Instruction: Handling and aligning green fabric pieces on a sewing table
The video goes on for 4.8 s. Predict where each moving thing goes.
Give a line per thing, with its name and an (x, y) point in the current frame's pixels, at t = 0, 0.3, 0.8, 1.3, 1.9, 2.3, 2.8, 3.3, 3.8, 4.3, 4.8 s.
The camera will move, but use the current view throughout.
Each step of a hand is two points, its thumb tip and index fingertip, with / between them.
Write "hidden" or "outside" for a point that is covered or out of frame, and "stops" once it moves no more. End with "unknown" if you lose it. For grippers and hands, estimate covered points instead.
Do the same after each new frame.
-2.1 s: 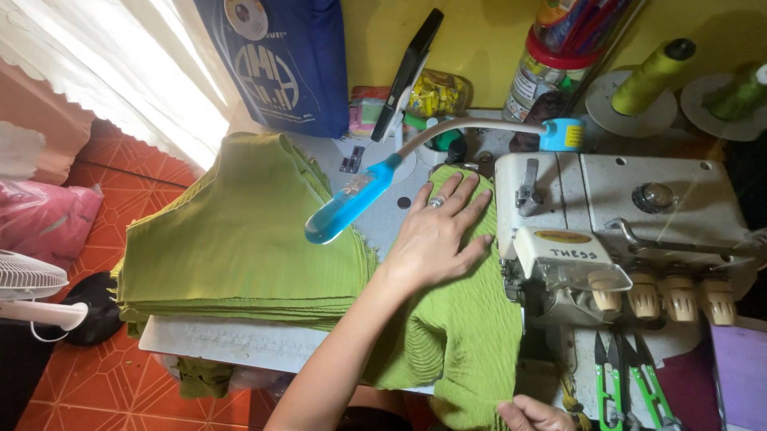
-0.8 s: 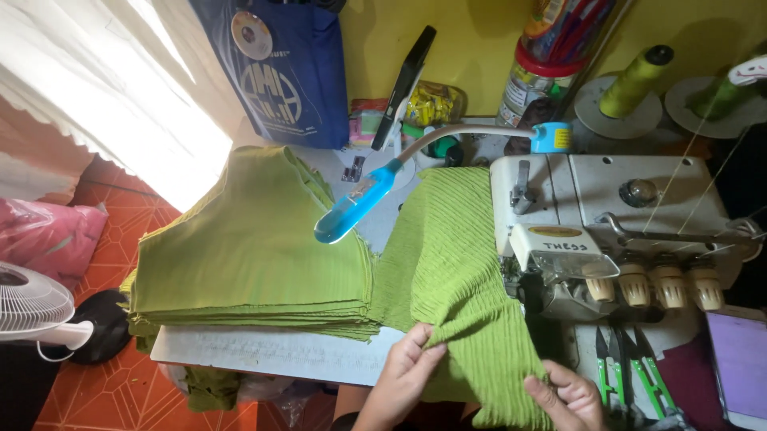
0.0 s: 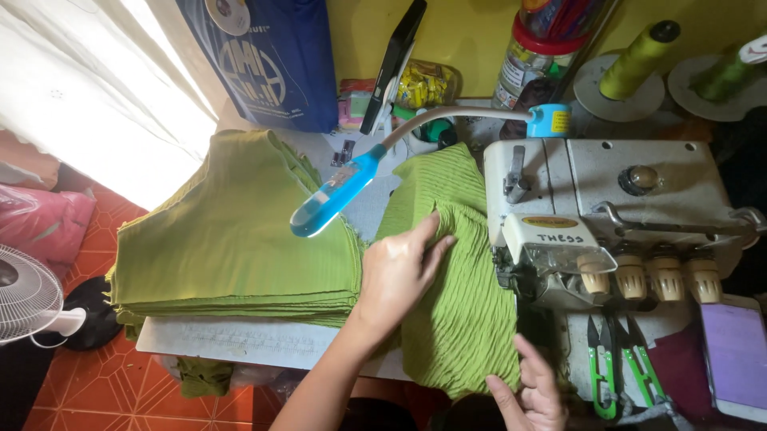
green ribbed fabric garment piece: (455, 281) (455, 268) (436, 223) (429, 196) (399, 227) (418, 243) (452, 282) (417, 258) (400, 244) (394, 246) (395, 251)
left hand: (447, 240)/(437, 223) (444, 176)/(433, 133) (483, 295)/(479, 255) (467, 237)/(483, 202) (468, 291)/(459, 257) (512, 329)/(519, 289) (466, 250)/(451, 232) (198, 149)/(189, 163) (457, 270)/(493, 257) (490, 294)/(503, 280) (493, 289)/(496, 272)
right hand: (489, 379)/(520, 339) (485, 370)/(493, 350) (485, 335)/(499, 309) (483, 336)/(482, 306) (497, 334)/(486, 328) (518, 340)/(504, 341) (495, 338)/(481, 334) (496, 343)/(487, 340) (494, 349)/(496, 337) (518, 343)/(503, 332) (541, 340)/(499, 330)

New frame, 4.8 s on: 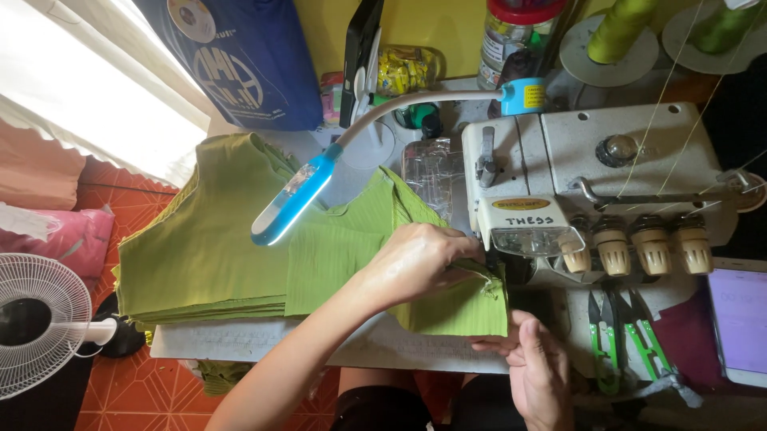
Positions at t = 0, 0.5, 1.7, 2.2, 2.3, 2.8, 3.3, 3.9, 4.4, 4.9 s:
green ribbed fabric garment piece: (378, 245) (375, 236) (383, 247) (368, 241) (371, 241) (351, 252) (347, 258) (342, 258) (340, 259) (337, 264)
green thread snips: (644, 339) (644, 339) (644, 339) (644, 339) (644, 339) (656, 338) (449, 422) hidden hidden (502, 415)
left hand: (476, 276)/(478, 258) (463, 262)/(460, 257) (486, 305)/(468, 290) (473, 255)/(449, 228) (473, 249)/(459, 204) (412, 212)/(399, 190) (397, 252)/(391, 258) (394, 248)/(391, 248) (396, 250)/(390, 247) (407, 250)/(392, 244)
right hand: (531, 323)/(491, 315) (481, 327)/(480, 336) (501, 329)/(502, 349) (532, 304)/(521, 342) (586, 316)/(582, 343) (663, 364)/(673, 347) (595, 332)/(598, 320) (433, 341)/(434, 331) (442, 385)/(442, 391) (504, 420)/(504, 385)

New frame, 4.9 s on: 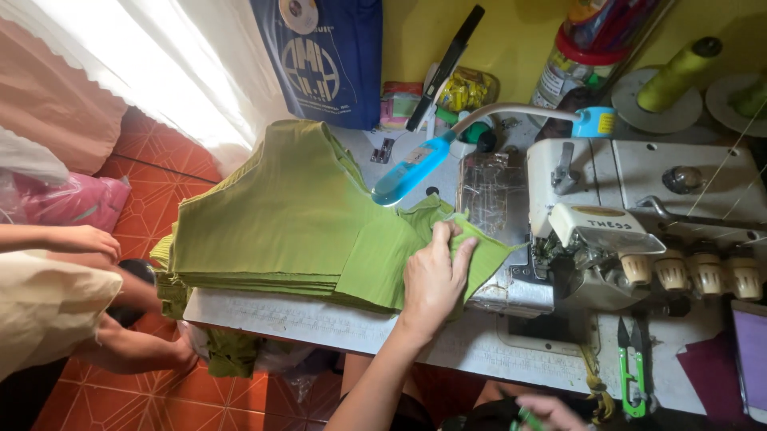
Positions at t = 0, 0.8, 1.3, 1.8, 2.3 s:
green ribbed fabric garment piece: (401, 245) (394, 258) (375, 236) (359, 236) (490, 341)
green thread snips: (527, 418) (569, 333) (669, 350) (676, 351) (676, 351)
left hand: (472, 241)/(455, 235) (430, 233)/(431, 235) (242, 179)/(256, 153) (425, 309)/(433, 315) (490, 272)/(505, 261)
right hand: (521, 428)/(522, 396) (575, 309)/(586, 287) (658, 350)/(680, 343) (558, 368)/(562, 351) (503, 412)/(508, 384)

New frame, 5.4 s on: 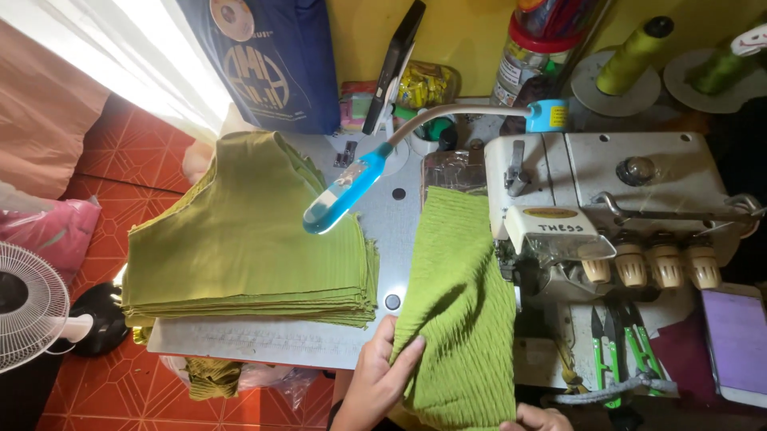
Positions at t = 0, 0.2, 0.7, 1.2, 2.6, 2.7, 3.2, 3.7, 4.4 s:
green ribbed fabric garment piece: (461, 305) (465, 300) (457, 284) (453, 248) (448, 225) (445, 224) (420, 224) (424, 230) (426, 265)
left hand: (421, 339)/(425, 316) (429, 315)/(416, 321) (433, 227)/(422, 209) (501, 316)/(493, 277) (443, 159)/(433, 153) (425, 156)/(418, 159) (475, 294)/(484, 261) (500, 320)/(513, 285) (347, 210)/(345, 195)

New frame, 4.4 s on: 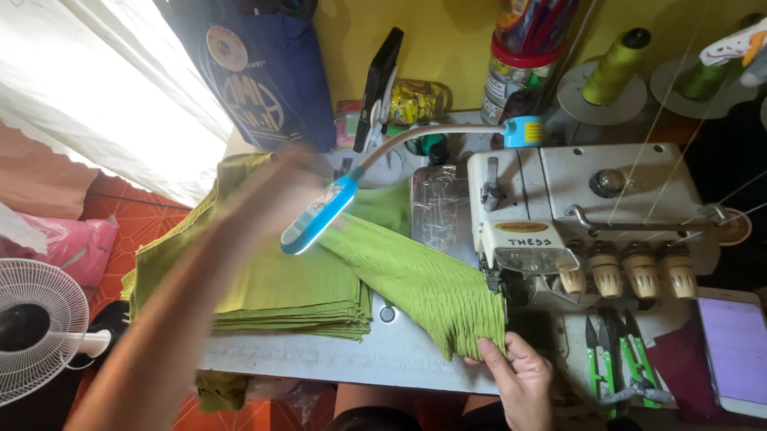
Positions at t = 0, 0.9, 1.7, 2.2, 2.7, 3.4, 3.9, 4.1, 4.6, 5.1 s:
green ribbed fabric garment piece: (413, 275) (448, 286) (434, 285) (433, 310) (441, 261) (440, 307) (440, 297) (443, 301) (435, 299) (421, 279)
left hand: (336, 225)/(336, 211) (471, 322)/(445, 312) (476, 307)/(455, 307) (464, 309)/(459, 294) (467, 330)/(467, 296) (472, 294)/(454, 291) (489, 292)/(472, 290) (487, 287)/(471, 283) (468, 277)/(444, 278) (476, 307)/(483, 276)
right hand: (482, 342)/(475, 346) (494, 348)/(486, 339) (515, 349)/(488, 333) (482, 347)/(482, 338) (500, 314)/(497, 303) (544, 344)/(502, 324) (506, 349)/(501, 333) (491, 351)/(500, 332) (472, 362)/(470, 350) (492, 373)/(487, 354)

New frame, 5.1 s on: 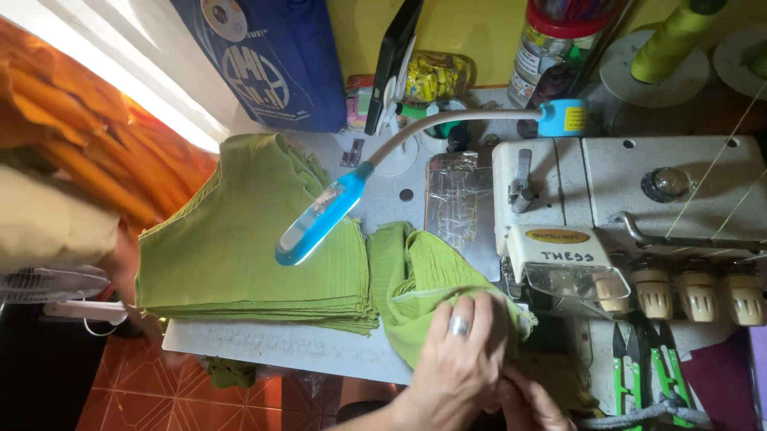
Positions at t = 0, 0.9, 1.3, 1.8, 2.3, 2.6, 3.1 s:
green ribbed fabric garment piece: (431, 287) (428, 244) (417, 237) (413, 281) (397, 287) (407, 329) outside
green thread snips: (669, 371) (669, 371) (667, 362) (700, 397) (478, 317) (682, 381) outside
left hand: (492, 333)/(502, 296) (494, 300)/(477, 269) (486, 251)/(481, 207) (427, 289)/(415, 246) (448, 325)/(419, 306) (430, 374)/(435, 367) outside
right hand: (505, 389)/(501, 368) (524, 338)/(513, 313) (658, 369)/(689, 361) (684, 423)/(727, 400) (488, 327)/(488, 310) (675, 394)/(696, 376) (562, 405)/(553, 389)

